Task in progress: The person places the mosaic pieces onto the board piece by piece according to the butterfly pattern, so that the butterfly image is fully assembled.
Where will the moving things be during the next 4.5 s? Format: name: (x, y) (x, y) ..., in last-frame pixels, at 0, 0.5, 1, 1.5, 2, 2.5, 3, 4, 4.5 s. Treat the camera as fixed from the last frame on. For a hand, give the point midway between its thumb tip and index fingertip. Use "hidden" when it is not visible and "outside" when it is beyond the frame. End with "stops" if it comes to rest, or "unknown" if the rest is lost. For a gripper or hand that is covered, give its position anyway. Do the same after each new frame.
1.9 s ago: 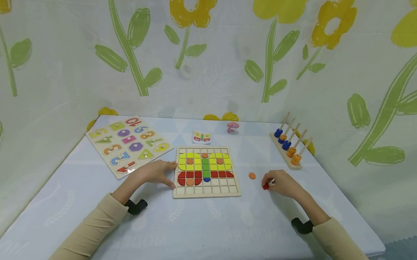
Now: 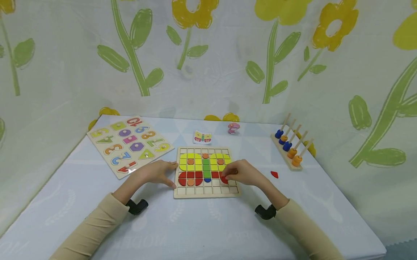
red quarter-circle mosaic piece: (224, 180) (216, 181) stops
orange round mosaic piece: (253, 176) (253, 176) (253, 176) (253, 176) (253, 176) (252, 176) (252, 176) (231, 179) (224, 181)
right hand: (222, 179) (214, 181) (214, 183) (213, 182) (229, 178) (247, 177) (250, 179) (227, 179) (221, 181)

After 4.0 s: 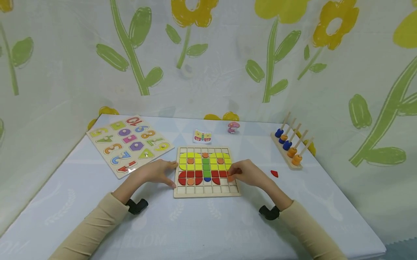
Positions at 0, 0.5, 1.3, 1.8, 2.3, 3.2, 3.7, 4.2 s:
red quarter-circle mosaic piece: (274, 173) (274, 173) (274, 173) (274, 173) (274, 172) (271, 174) (257, 174) hidden
right hand: (227, 178) (221, 180) (227, 180) (250, 178) (270, 174) (271, 176) (256, 174) unknown

